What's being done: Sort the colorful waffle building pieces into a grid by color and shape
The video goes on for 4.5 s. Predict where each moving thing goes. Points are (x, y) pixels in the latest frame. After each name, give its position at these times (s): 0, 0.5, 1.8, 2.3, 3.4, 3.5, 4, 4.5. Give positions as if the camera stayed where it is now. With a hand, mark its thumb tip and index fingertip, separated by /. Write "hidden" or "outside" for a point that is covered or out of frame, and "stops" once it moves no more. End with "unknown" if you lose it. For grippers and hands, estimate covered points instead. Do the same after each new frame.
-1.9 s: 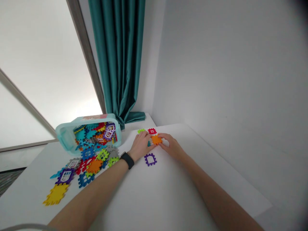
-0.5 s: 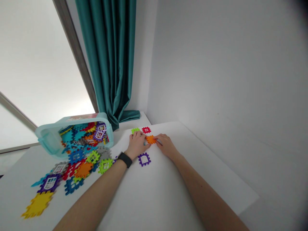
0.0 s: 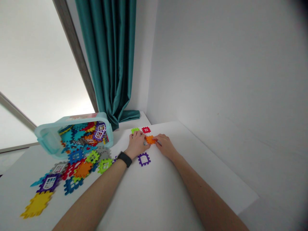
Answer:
purple waffle piece with white window: (49, 183) (49, 183) (49, 183) (49, 183) (53, 182) (50, 183) (49, 188) (74, 193)
left hand: (150, 145)/(146, 139) (150, 145)/(146, 139) (92, 160)/(95, 158) (30, 176)/(42, 173) (49, 182)/(46, 182) (46, 181)/(43, 182) (47, 184)/(48, 184) (63, 196)/(67, 193)
right hand: (156, 142)/(152, 141) (156, 142)/(153, 142) (119, 154)/(115, 155) (83, 172)/(75, 174) (81, 184)/(69, 185) (81, 184)/(69, 185) (78, 183)/(69, 186) (81, 188)/(83, 188)

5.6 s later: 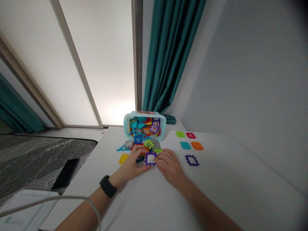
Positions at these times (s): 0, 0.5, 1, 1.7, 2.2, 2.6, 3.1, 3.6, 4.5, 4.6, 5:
left hand: (150, 167)/(150, 155) (148, 162)/(147, 151) (149, 164)/(148, 153) (149, 162)/(147, 152) (148, 158)/(146, 162) (149, 159)/(149, 156) (144, 151)/(148, 158) (151, 169)/(151, 156) (149, 163)/(148, 150) (148, 162)/(147, 151) (149, 163)/(149, 152)
right hand: (157, 162)/(152, 163) (158, 162)/(155, 150) (154, 161)/(155, 147) (160, 161)/(154, 152) (156, 159)/(154, 158) (156, 155)/(153, 161) (156, 155)/(152, 158) (157, 162)/(150, 161) (156, 162)/(153, 156) stops

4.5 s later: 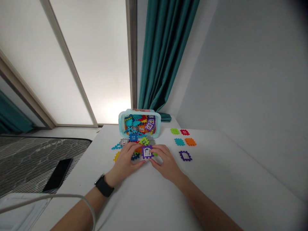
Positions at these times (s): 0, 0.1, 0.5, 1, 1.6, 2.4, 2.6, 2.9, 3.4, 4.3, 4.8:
purple waffle piece with white window: (147, 152) (147, 153) (147, 154) (162, 152) (187, 155) stops
left hand: (144, 160)/(143, 147) (143, 159)/(143, 148) (144, 160)/(144, 149) (160, 160)/(157, 150) (185, 162)/(181, 151) (184, 161)/(181, 153) (185, 161)/(181, 153) (184, 160)/(181, 153) (184, 160)/(181, 153) (183, 160)/(180, 153) (182, 160)/(180, 150)
right hand: (151, 159)/(148, 153) (151, 159)/(149, 153) (152, 159)/(149, 152) (166, 158)/(163, 151) (195, 160)/(193, 153) (190, 161)/(187, 156) (190, 161)/(186, 156) (191, 160)/(187, 157) (191, 160)/(187, 158) (191, 161)/(187, 157) (195, 159)/(190, 156)

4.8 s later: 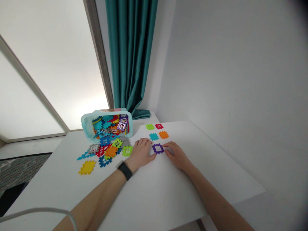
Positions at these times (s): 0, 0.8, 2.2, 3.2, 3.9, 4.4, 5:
solid orange waffle piece: hidden (112, 154) (117, 158) (121, 158) (116, 158) stops
left hand: (154, 154)/(153, 145) (114, 158)/(116, 152) (109, 162)/(113, 161) (116, 169)/(117, 153) (113, 166)/(112, 154) (113, 166)/(112, 155) (112, 165)/(114, 152)
right hand: (166, 150)/(162, 148) (134, 157)/(130, 156) (125, 162)/(118, 156) (122, 157)/(121, 153) (122, 164)/(117, 155) stops

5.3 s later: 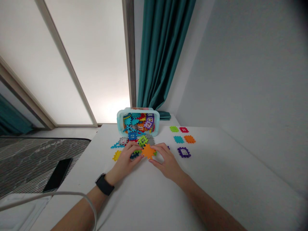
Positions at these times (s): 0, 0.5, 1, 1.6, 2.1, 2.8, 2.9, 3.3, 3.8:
solid orange waffle piece: (148, 151) (146, 153) (148, 154) (148, 153) (147, 153) (152, 151) (154, 150) (166, 148) (191, 140)
left hand: (142, 155)/(143, 151) (140, 152)/(142, 150) (141, 154)/(144, 149) (144, 161)/(144, 149) (143, 159)/(144, 148) (149, 158)/(147, 147) (150, 158)/(149, 147) (163, 155)/(161, 145) (182, 147)/(182, 139)
right hand: (150, 159)/(149, 148) (153, 158)/(150, 155) (151, 161)/(149, 150) (151, 160)/(148, 149) (152, 160)/(148, 148) (158, 157)/(154, 148) (159, 157)/(155, 148) (171, 154)/(168, 147) (195, 147)/(194, 140)

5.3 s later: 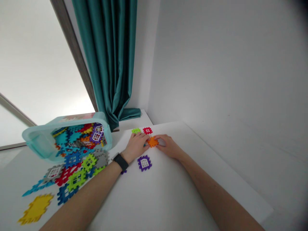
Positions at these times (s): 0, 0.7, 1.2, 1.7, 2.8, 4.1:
left hand: (149, 145)/(149, 143) (148, 145)/(149, 143) (148, 145)/(149, 143) (147, 145)/(148, 140) (53, 179)/(59, 175) (48, 190)/(49, 182)
right hand: (157, 146)/(154, 140) (159, 144)/(155, 141) (159, 145)/(156, 141) (161, 144)/(157, 138) (88, 169)/(84, 169) (86, 179)/(78, 180)

